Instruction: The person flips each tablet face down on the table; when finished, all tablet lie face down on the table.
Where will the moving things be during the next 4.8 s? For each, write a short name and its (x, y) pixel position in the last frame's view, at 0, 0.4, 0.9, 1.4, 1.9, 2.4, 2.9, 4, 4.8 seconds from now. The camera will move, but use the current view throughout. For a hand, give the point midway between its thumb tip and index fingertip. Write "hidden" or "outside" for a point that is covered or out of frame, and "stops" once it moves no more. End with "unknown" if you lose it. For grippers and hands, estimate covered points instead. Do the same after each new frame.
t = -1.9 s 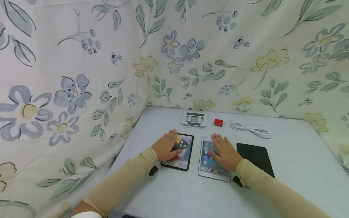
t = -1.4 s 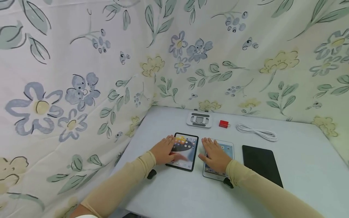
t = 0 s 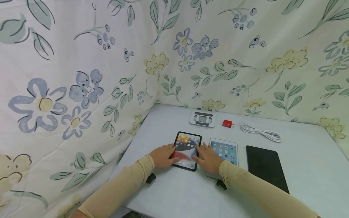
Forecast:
gray tablet with thin black bezel: (185, 151) (185, 151) (186, 149) (187, 146) (187, 144) (186, 143) (182, 144) (175, 144) (176, 149)
left hand: (177, 154) (177, 154) (177, 153) (180, 152) (182, 151) (187, 144) (185, 140) (169, 141) (164, 147)
right hand: (194, 151) (194, 147) (195, 143) (194, 140) (191, 136) (188, 133) (185, 136) (184, 154) (184, 155)

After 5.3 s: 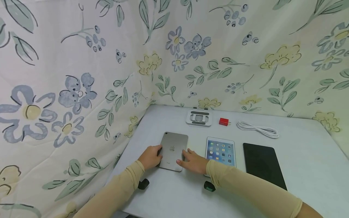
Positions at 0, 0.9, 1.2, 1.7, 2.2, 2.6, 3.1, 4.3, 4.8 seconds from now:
left hand: (161, 151) (176, 145) (184, 147) (198, 154) (205, 164) (208, 165) (209, 167) (208, 167) (210, 163)
right hand: (179, 156) (212, 151) (222, 151) (226, 153) (228, 155) (229, 155) (228, 154) (231, 152) (232, 148)

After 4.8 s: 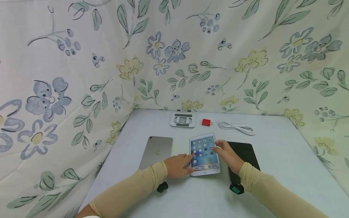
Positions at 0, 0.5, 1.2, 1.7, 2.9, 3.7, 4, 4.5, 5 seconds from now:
gold tablet with white front: (204, 154) (203, 152) (200, 152) (190, 153) (193, 157) stops
left hand: (195, 163) (202, 158) (201, 147) (192, 146) (186, 151) (189, 154) (197, 153) (215, 165) (229, 177)
right hand: (214, 146) (210, 142) (202, 141) (193, 144) (199, 156) (203, 160) (219, 156) (242, 159) (255, 165)

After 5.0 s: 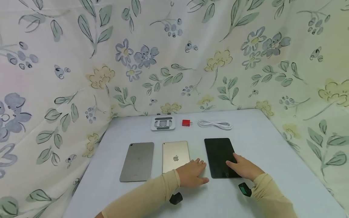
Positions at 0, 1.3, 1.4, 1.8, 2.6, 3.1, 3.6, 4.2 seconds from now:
dark gray tablet with black front: (222, 157) (222, 158) (222, 157) (223, 153) (212, 151) (204, 151) (207, 155) (208, 156)
left hand: (207, 173) (214, 181) (214, 180) (218, 174) (214, 156) (198, 159) (197, 170) (198, 171)
right hand: (231, 158) (236, 156) (237, 155) (234, 154) (214, 155) (209, 169) (214, 170) (216, 169)

